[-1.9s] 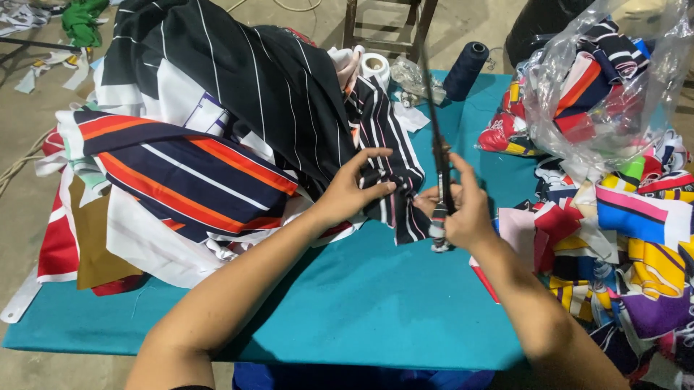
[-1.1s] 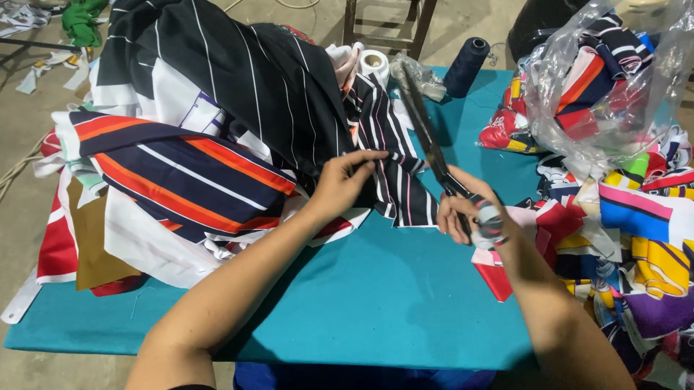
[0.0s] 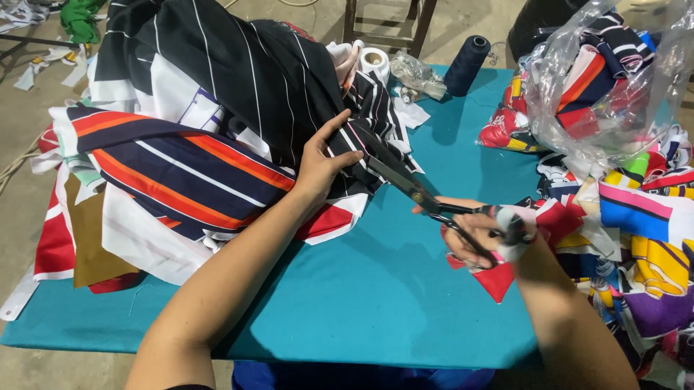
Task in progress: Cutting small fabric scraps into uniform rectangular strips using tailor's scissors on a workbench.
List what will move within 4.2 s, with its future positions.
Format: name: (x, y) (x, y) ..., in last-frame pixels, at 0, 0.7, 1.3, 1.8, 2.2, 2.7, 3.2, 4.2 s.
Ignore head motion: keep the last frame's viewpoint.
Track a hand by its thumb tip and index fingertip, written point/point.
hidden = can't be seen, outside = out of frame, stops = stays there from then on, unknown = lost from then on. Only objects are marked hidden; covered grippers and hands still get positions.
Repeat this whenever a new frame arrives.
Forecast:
tailor's scissors with cloth-wrapped handle: (423, 199) (396, 194) stops
left hand: (362, 156)/(348, 108) (360, 156)/(333, 100) (366, 165)/(341, 100) stops
right hand: (463, 216)/(420, 204) (418, 225)/(395, 201) (410, 226)/(394, 204) (404, 228)/(390, 206) (400, 227)/(385, 208) (407, 228)/(391, 208) (404, 230)/(389, 210) (403, 232)/(389, 210)

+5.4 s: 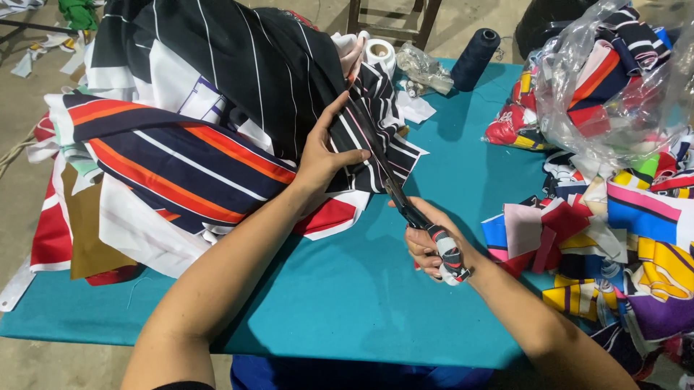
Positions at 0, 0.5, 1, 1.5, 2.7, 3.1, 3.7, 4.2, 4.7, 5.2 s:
tailor's scissors with cloth-wrapped handle: (394, 188) (391, 190) (391, 189) (401, 185) (445, 147) (432, 150) (518, 141) (447, 146) (463, 145) (472, 138)
black fabric scrap with white and pink stripes: (374, 139) (373, 139) (373, 139) (373, 138) (393, 145) (397, 170) (416, 172) (398, 182) stops
left hand: (366, 156)/(345, 89) (367, 159)/(344, 91) (369, 162)/(347, 93) (335, 109)/(341, 88) (388, 202)/(425, 180) (381, 204)/(405, 169) (396, 179)/(400, 147) (381, 163)/(395, 159) (375, 179)/(376, 165) (387, 122)/(387, 113)
right hand: (407, 230)/(392, 206) (402, 231)/(390, 209) (396, 233)/(388, 209) (408, 232)/(402, 195) (434, 197)/(457, 147) (428, 195)/(437, 152) (477, 180)/(523, 140) (429, 187)/(456, 149) (435, 182)/(469, 147) (445, 180)/(479, 148)

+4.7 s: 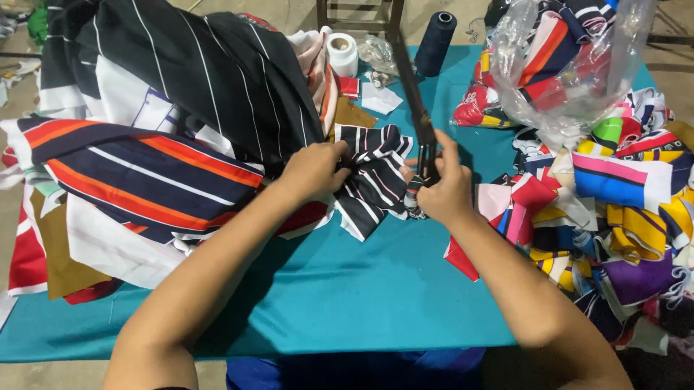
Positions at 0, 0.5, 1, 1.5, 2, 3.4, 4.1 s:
tailor's scissors with cloth-wrapped handle: (424, 128) (433, 120) (429, 123) (437, 117) (431, 119) (416, 172) (378, 171)
black fabric scrap with white and pink stripes: (374, 173) (374, 170) (373, 147) (373, 146) (374, 142) (360, 140) (360, 142)
left hand: (346, 172)/(346, 158) (353, 113)/(352, 105) (352, 160)/(335, 153) (366, 172)/(386, 154) (369, 154)/(389, 147) (329, 121)/(317, 89) (334, 131)/(311, 84)
right hand: (402, 167)/(430, 129) (412, 165)/(441, 129) (402, 169)/(436, 129) (416, 165)/(448, 131) (408, 165)/(440, 124) (474, 171)/(418, 176) (408, 197)/(386, 176)

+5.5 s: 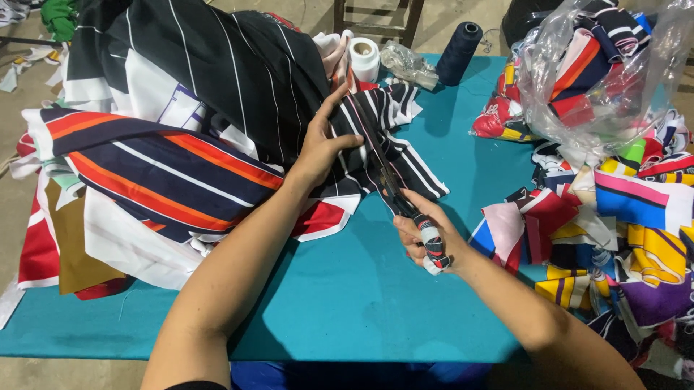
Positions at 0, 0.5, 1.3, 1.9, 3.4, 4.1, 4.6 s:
left hand: (361, 139)/(345, 82) (361, 133)/(348, 89) (362, 143)/(347, 86) (363, 138)/(348, 88) (369, 152)/(350, 88) (362, 137)/(346, 83) (370, 142)/(346, 91)

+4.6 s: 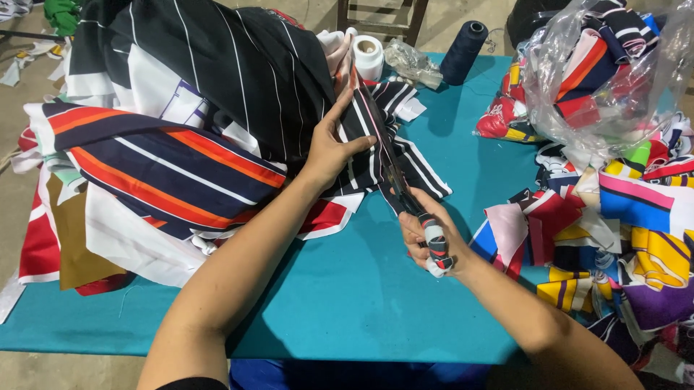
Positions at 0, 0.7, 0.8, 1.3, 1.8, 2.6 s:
left hand: (374, 141)/(350, 89) (382, 151)/(359, 92) (382, 152)/(359, 92) (386, 155)/(362, 92) (385, 154)/(361, 89) (343, 108)/(347, 89)

